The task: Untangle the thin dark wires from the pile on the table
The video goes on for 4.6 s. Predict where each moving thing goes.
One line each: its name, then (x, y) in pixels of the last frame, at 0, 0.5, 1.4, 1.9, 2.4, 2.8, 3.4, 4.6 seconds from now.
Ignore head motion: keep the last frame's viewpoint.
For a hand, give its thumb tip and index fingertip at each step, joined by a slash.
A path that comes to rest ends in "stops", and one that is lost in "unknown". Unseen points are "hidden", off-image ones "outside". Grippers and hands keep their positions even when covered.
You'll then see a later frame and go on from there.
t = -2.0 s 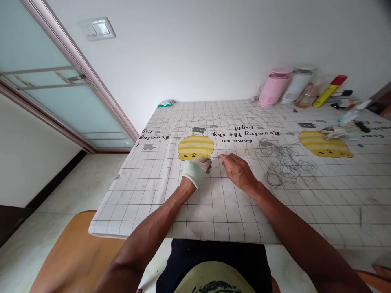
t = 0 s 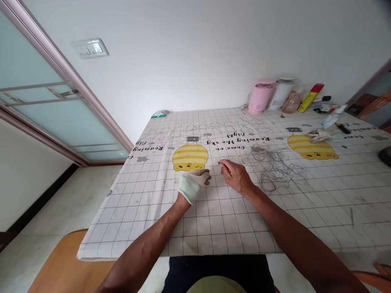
single thin dark wire: (214, 165) (214, 165) (215, 163) (234, 147) (232, 137) (228, 137) (222, 133) hidden
left hand: (207, 172)/(211, 172) (207, 169)/(210, 169) (203, 163)/(206, 168) (204, 168)/(208, 175) (207, 171)/(209, 170) stops
right hand: (223, 165)/(218, 165) (221, 166)/(217, 166) (222, 164)/(218, 165) (238, 150)/(235, 152) (234, 141)/(232, 143) (231, 139)/(229, 141) (224, 136)/(223, 138) (229, 187)/(225, 186)

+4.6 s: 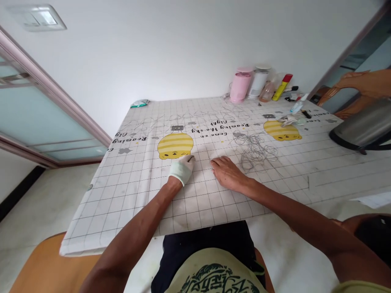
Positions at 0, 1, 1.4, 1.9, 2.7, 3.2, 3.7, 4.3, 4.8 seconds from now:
left hand: (193, 158)/(196, 159) (193, 157)/(195, 157) (193, 158)/(195, 156) (197, 158)/(200, 160) (194, 157)/(197, 157) (192, 155)/(195, 155) (192, 156)/(196, 155) (200, 163)/(205, 162) (200, 162)/(204, 163)
right hand: (213, 170)/(210, 170) (207, 160)/(207, 159) (208, 157)/(207, 160) (202, 159)/(203, 162) (208, 153)/(207, 156) (204, 157)/(205, 158) (204, 157)/(205, 159) (210, 146)/(204, 150) (209, 146)/(205, 151)

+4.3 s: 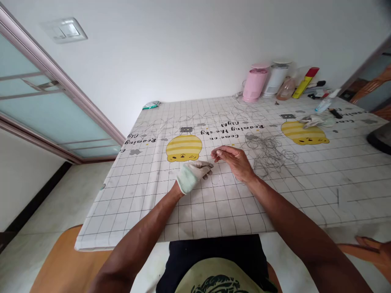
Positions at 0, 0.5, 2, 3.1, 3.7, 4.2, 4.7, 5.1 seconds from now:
single thin dark wire: (213, 160) (212, 162) (201, 154) (200, 159) (205, 156) (206, 157) stops
left hand: (208, 167)/(213, 167) (208, 167)/(213, 167) (194, 157)/(198, 156) (196, 156)/(203, 156) (195, 154)/(199, 155) (201, 158)/(202, 161) unknown
right hand: (219, 151)/(213, 155) (218, 151)/(214, 156) (216, 157)/(210, 153) (210, 169)/(199, 163) (216, 154)/(211, 160) (210, 157)/(208, 157) (215, 154)/(214, 154) (214, 154)/(213, 156)

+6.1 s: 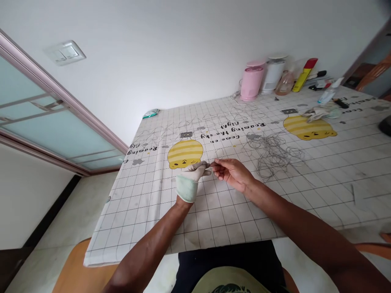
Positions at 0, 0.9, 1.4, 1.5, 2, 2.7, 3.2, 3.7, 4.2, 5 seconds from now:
left hand: (205, 165)/(207, 163) (203, 163)/(197, 150) (198, 164)/(196, 150) (195, 160)/(188, 145) (203, 168)/(210, 165) (208, 176)/(213, 164) (200, 166)/(204, 164) (198, 166)/(202, 167) (201, 167)/(203, 166) (202, 167)/(205, 169)
right hand: (214, 159)/(213, 166) (215, 160)/(218, 169) (212, 167)/(217, 173) (212, 167)/(218, 173) (213, 168)/(217, 175) (216, 164)/(217, 172) (210, 165)/(209, 168) (206, 169)/(205, 173) (207, 169)/(203, 167) (208, 166)/(208, 171)

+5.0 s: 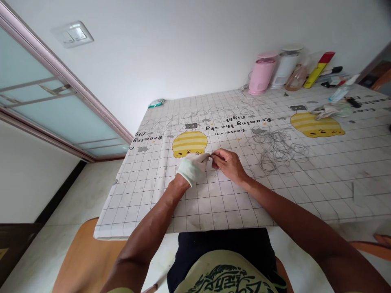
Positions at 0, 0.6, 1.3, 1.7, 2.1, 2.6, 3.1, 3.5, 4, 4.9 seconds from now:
single thin dark wire: (211, 155) (212, 154) (214, 145) (217, 151) (215, 155) (211, 156) (211, 154) (213, 154) (218, 151) (234, 117)
left hand: (205, 157)/(208, 159) (205, 159)/(205, 163) (198, 148)/(201, 151) (211, 154)/(216, 159) (208, 156)/(213, 157) (207, 157)/(213, 160) (207, 155)/(211, 159) (209, 156)/(212, 161) (205, 154)/(207, 162) (207, 157)/(210, 164)
right hand: (212, 156)/(212, 161) (216, 152)/(216, 157) (225, 145)/(224, 148) (221, 148)/(220, 153) (220, 153)/(221, 159) (216, 158)/(212, 160) (216, 156)/(212, 157) (217, 154)/(213, 156) (221, 153)/(220, 156) (236, 118)/(236, 120)

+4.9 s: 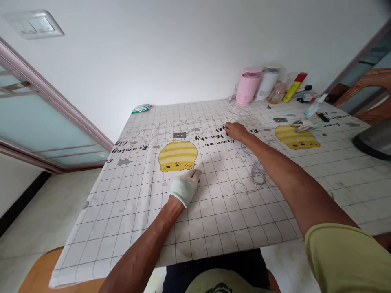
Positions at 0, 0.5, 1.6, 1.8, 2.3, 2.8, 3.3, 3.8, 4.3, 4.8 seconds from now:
tangled pile of thin dark wires: (257, 163) (267, 163) (301, 168) stops
single thin dark wire: hidden hidden (242, 158) (241, 157) (218, 167) (203, 163) (209, 164) (214, 169) stops
left hand: (199, 172)/(202, 179) (200, 174)/(202, 180) (201, 176)/(203, 180) (203, 176)/(204, 181) (216, 167)/(218, 173) (201, 161)/(205, 166) (205, 166)/(208, 170) (210, 174)/(212, 181) (210, 175)/(212, 182) (213, 176)/(216, 181)
right hand: (226, 129)/(225, 130) (249, 140)/(245, 137) (243, 158)/(246, 159) (246, 160)/(243, 164) (227, 167)/(222, 173) (209, 171)/(202, 174) (212, 161)/(211, 159) (217, 165)/(216, 163) (218, 165)/(217, 165) (217, 166)/(213, 165)

